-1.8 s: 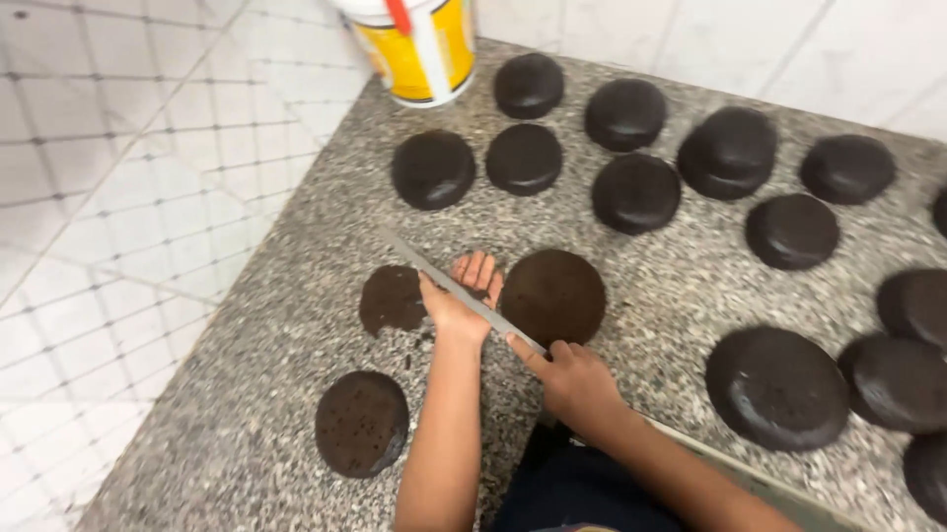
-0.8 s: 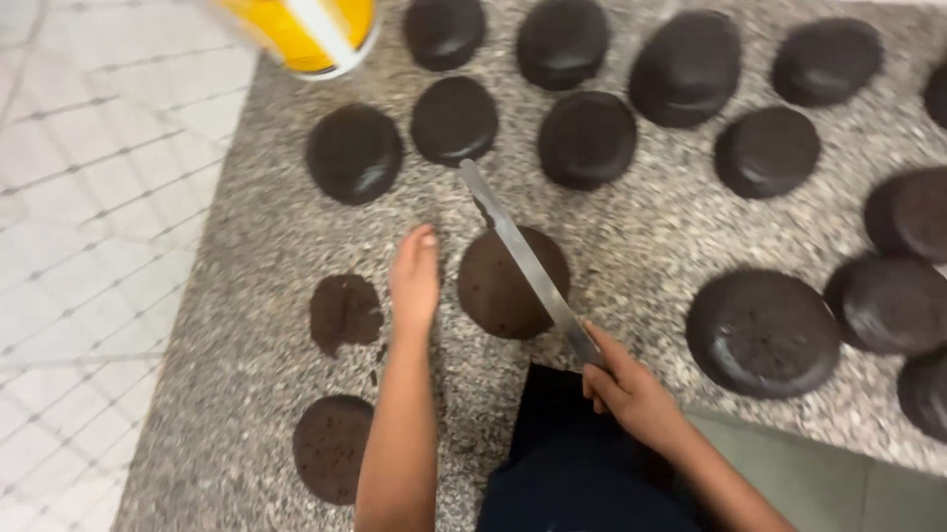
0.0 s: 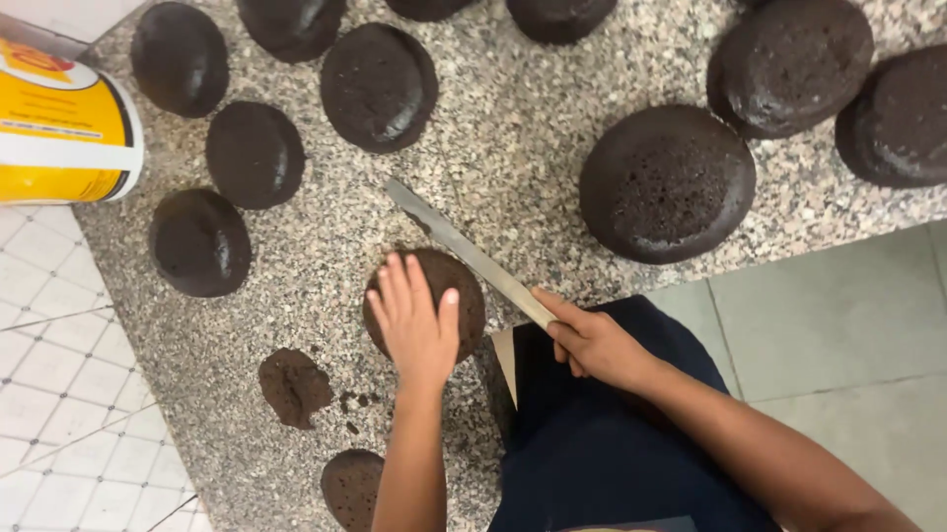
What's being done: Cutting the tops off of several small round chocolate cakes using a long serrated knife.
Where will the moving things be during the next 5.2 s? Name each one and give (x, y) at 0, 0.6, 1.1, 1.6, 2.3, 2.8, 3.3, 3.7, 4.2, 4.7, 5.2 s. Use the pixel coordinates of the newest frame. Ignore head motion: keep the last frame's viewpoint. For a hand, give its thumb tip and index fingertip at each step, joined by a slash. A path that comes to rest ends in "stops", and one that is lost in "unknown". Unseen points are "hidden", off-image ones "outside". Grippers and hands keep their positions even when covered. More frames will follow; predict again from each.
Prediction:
long serrated knife: (485, 267) (471, 257) (482, 274) (476, 274) (477, 266) (509, 298) (500, 306) (472, 267) (502, 309) (485, 307) (484, 318)
chocolate cake with cut surface: (426, 306) (416, 301) (418, 306) (419, 304) (424, 311) (419, 310) (421, 304) (406, 297) (412, 308) (412, 306) (417, 299)
left hand: (442, 285)/(400, 255) (448, 282)/(408, 248) (446, 285)/(405, 249) (442, 280)/(400, 247) (429, 308)/(384, 280) (437, 290)/(398, 257) (431, 284)/(395, 252) (401, 325)/(358, 309) (411, 289)/(376, 256) (411, 287)/(376, 256) (406, 282)/(368, 256)
right hand: (552, 327)/(535, 287) (536, 322)/(520, 285) (558, 343)/(540, 302) (555, 347)/(536, 303) (545, 319)/(522, 280) (581, 362)/(556, 313) (563, 378)/(547, 330) (541, 331)/(519, 289) (572, 378)/(553, 328) (536, 374)/(525, 324) (517, 365)/(502, 316)

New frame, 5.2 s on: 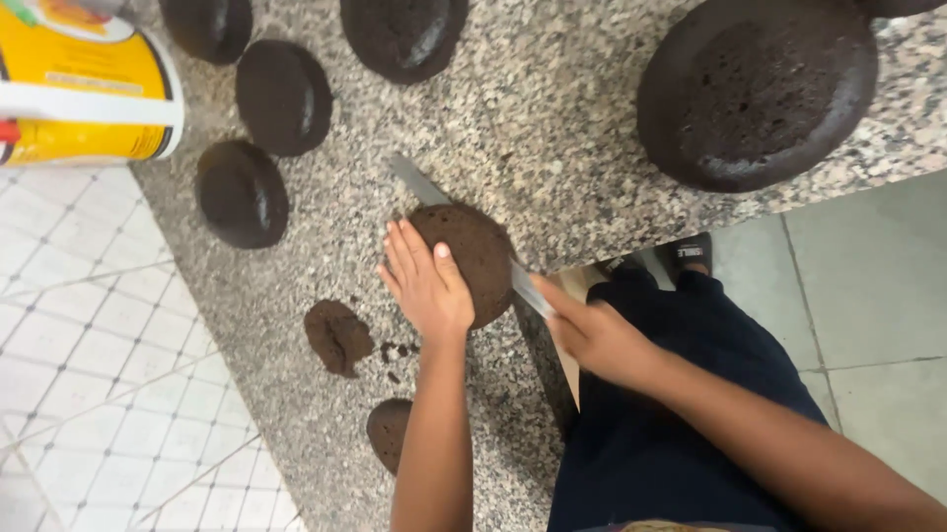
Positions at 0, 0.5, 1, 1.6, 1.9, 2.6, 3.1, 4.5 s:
long serrated knife: (521, 281) (488, 254) (506, 268) (509, 291) (490, 281) (471, 255) (476, 268) (472, 256)
chocolate cake with cut surface: (456, 266) (446, 298) (444, 292) (441, 296) (438, 290) (424, 294) (431, 295) (418, 286)
left hand: (438, 250)/(398, 226) (436, 322)/(393, 322) (493, 340)/(442, 285) (494, 335)/(440, 287) (495, 329)/(436, 282) (482, 342)/(421, 289) (488, 333)/(430, 289) (470, 332)/(413, 283)
right hand: (559, 328)/(540, 278) (563, 307)/(540, 265) (581, 322)/(554, 277) (577, 349)/(552, 302) (519, 314)/(500, 271) (542, 304)/(517, 262) (538, 319)/(514, 271) (543, 312)/(521, 268)

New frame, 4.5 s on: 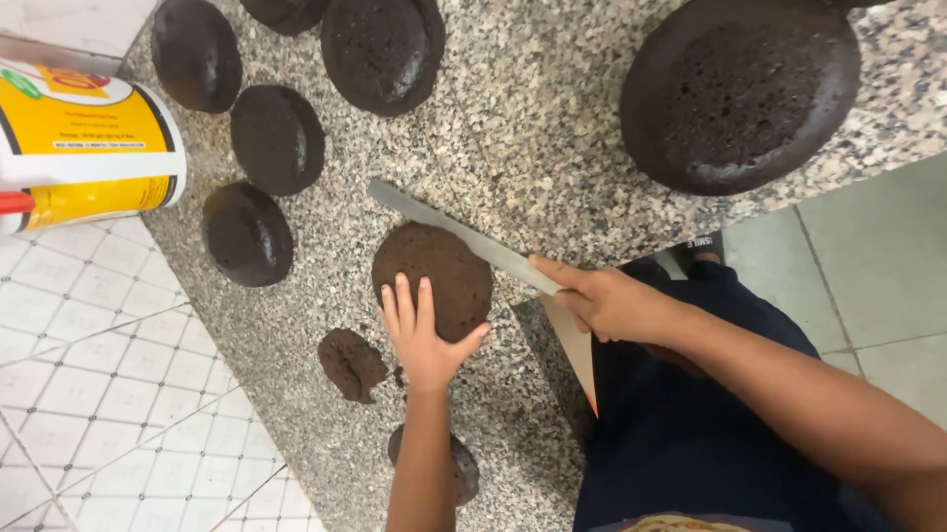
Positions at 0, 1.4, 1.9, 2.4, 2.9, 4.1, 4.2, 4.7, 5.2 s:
long serrated knife: (485, 248) (547, 274) (562, 303) (549, 306) (542, 305) (543, 302) (530, 298) stops
chocolate cake with cut surface: (432, 282) (460, 285) (456, 279) (452, 275) (455, 272) (452, 267) (449, 268) (448, 257) (442, 256)
left hand: (487, 326)/(426, 280) (518, 334)/(459, 282) (511, 318)/(455, 275) (508, 317)/(451, 273) (516, 322)/(453, 273) (496, 316)/(438, 267) (496, 315)/(437, 267) (519, 312)/(438, 266) (483, 306)/(420, 258)
right hand: (561, 301)/(535, 258) (618, 314)/(610, 326) (618, 348)/(630, 371) (595, 352)/(604, 368) (591, 356)/(597, 370) (595, 356)/(611, 374) (575, 343)/(585, 358) (581, 336)/(590, 352) (577, 341)/(595, 362)

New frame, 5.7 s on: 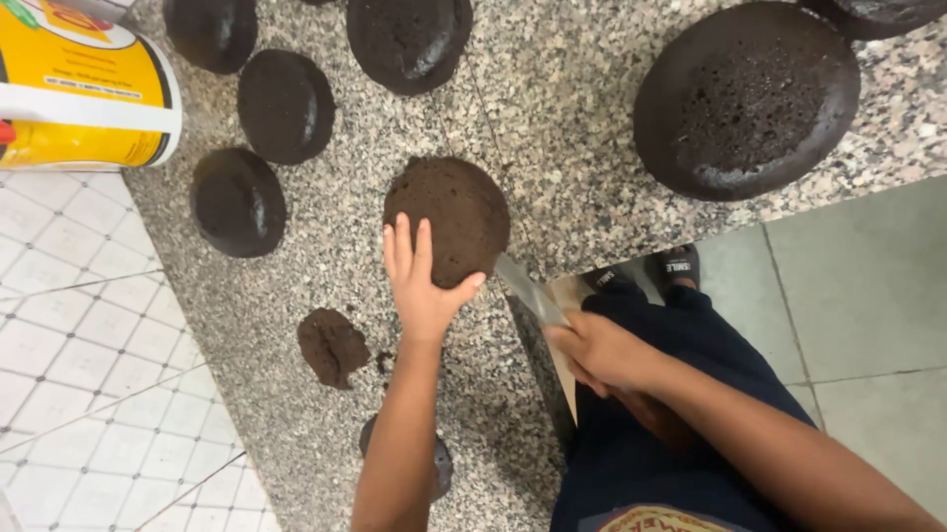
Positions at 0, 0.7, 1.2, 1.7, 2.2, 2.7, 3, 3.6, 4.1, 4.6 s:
long serrated knife: (521, 284) (545, 252) (531, 265) (565, 241) (573, 259) (584, 303) (548, 289) (553, 337) (514, 370) (638, 384)
chocolate cake with cut surface: (447, 223) (453, 212) (454, 207) (464, 200) (487, 254) (475, 260) (472, 255) (475, 258) (477, 265) (490, 282)
left hand: (485, 275)/(426, 223) (491, 276)/(445, 213) (497, 269)/(445, 208) (502, 263)/(440, 202) (475, 289)/(427, 246) (518, 314)/(476, 256) (520, 315)/(472, 255) (522, 311)/(473, 252) (447, 264)/(396, 236) (458, 289)/(452, 245)
right hand: (557, 332)/(567, 351) (580, 304)/(592, 325) (559, 308)/(571, 327) (599, 280)/(616, 306) (618, 295)/(634, 324) (625, 344)/(645, 372) (568, 319)/(585, 342) (589, 362)/(608, 386) (569, 386)/(590, 399) (752, 412)/(776, 427)

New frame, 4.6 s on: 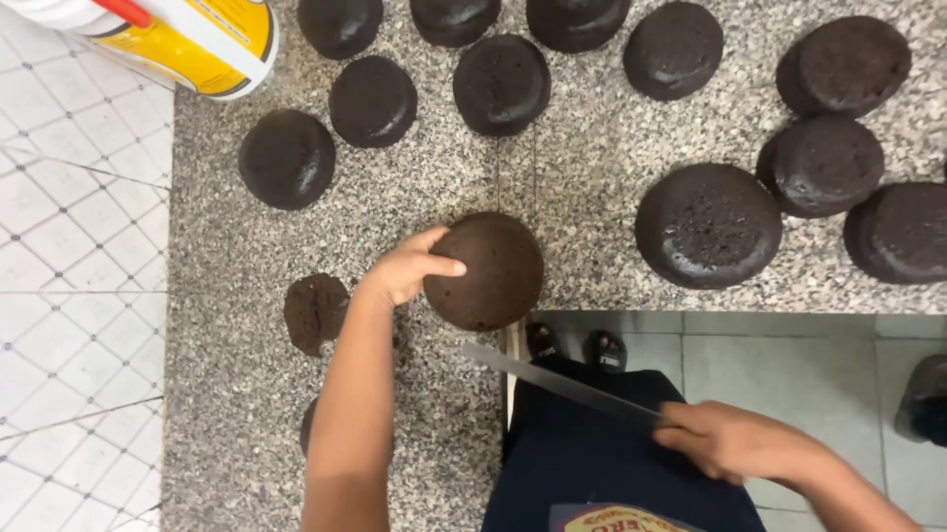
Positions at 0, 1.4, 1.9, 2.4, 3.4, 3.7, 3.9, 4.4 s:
long serrated knife: (577, 392) (523, 398) (404, 435) (562, 333) (708, 341) (665, 287) (636, 281) (556, 263)
chocolate cake with cut surface: (484, 270) (467, 285) (467, 285) (467, 285) (486, 272) (478, 269) (432, 274) (249, 485)
round chocolate cake slice: (309, 427) (347, 464) (323, 455) (463, 275) (486, 257) (481, 254) (432, 261) (235, 490)
left hand: (460, 262)/(459, 233) (311, 487)/(293, 493) (343, 450)/(320, 443) (483, 309)/(454, 274) (457, 262)/(436, 248) (450, 262)/(433, 231) (392, 288)/(381, 251) (237, 527)/(233, 505)
right hand: (662, 430)/(676, 448) (570, 393)/(600, 404) (434, 434)/(458, 437) (582, 349)/(600, 373) (759, 385)/(777, 417) (715, 346)/(716, 368) (669, 328)/(669, 345) (582, 314)/(583, 319)

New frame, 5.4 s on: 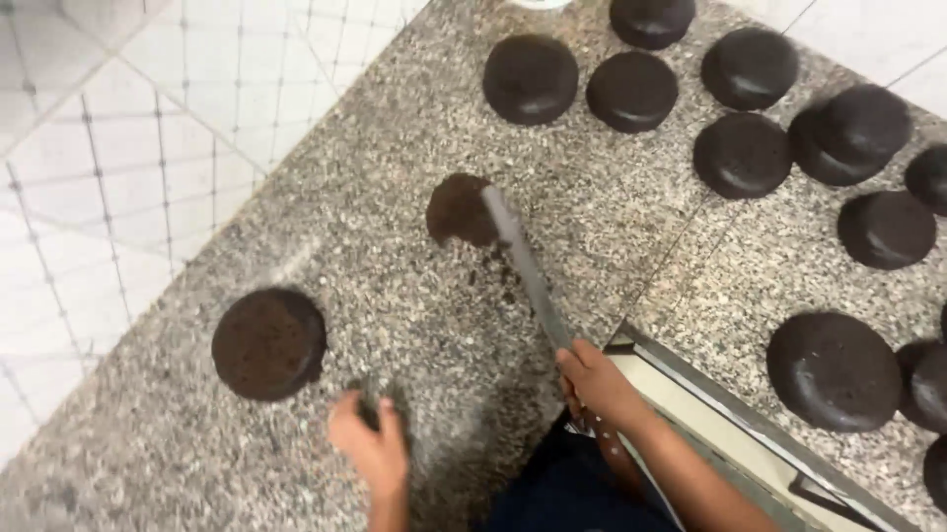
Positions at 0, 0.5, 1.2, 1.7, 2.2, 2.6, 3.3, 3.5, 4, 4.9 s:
long serrated knife: (542, 303) (533, 352) (904, 390) outside outside (860, 333) (909, 422) (917, 456) (896, 407) (888, 359)
large domed chocolate cake: (833, 371) (833, 371) (833, 371) (877, 430) (702, 280) (414, 96) (552, 98) stops
small round chocolate cake: (741, 154) (741, 154) (741, 154) (741, 154) (741, 154) (741, 154) (757, 177) (754, 246) (761, 304) (732, 318)
left hand: (391, 398)/(359, 388) (483, 281)/(475, 274) (768, 345)/(750, 308) (941, 399)/(874, 354) (686, 261)/(682, 248) (393, 98)/(391, 82) (865, 141)/(838, 118) (842, 214)/(781, 213) (905, 294)/(889, 281) (797, 386)/(855, 326)
right hand: (559, 349)/(565, 368) (572, 400)/(577, 415) (858, 484)/(856, 479) (927, 505)/(939, 501) (863, 405)/(867, 392) (821, 390)/(812, 384) (870, 493)/(848, 498) (876, 524)/(859, 520) (862, 507)/(856, 487) (868, 428)/(867, 399)

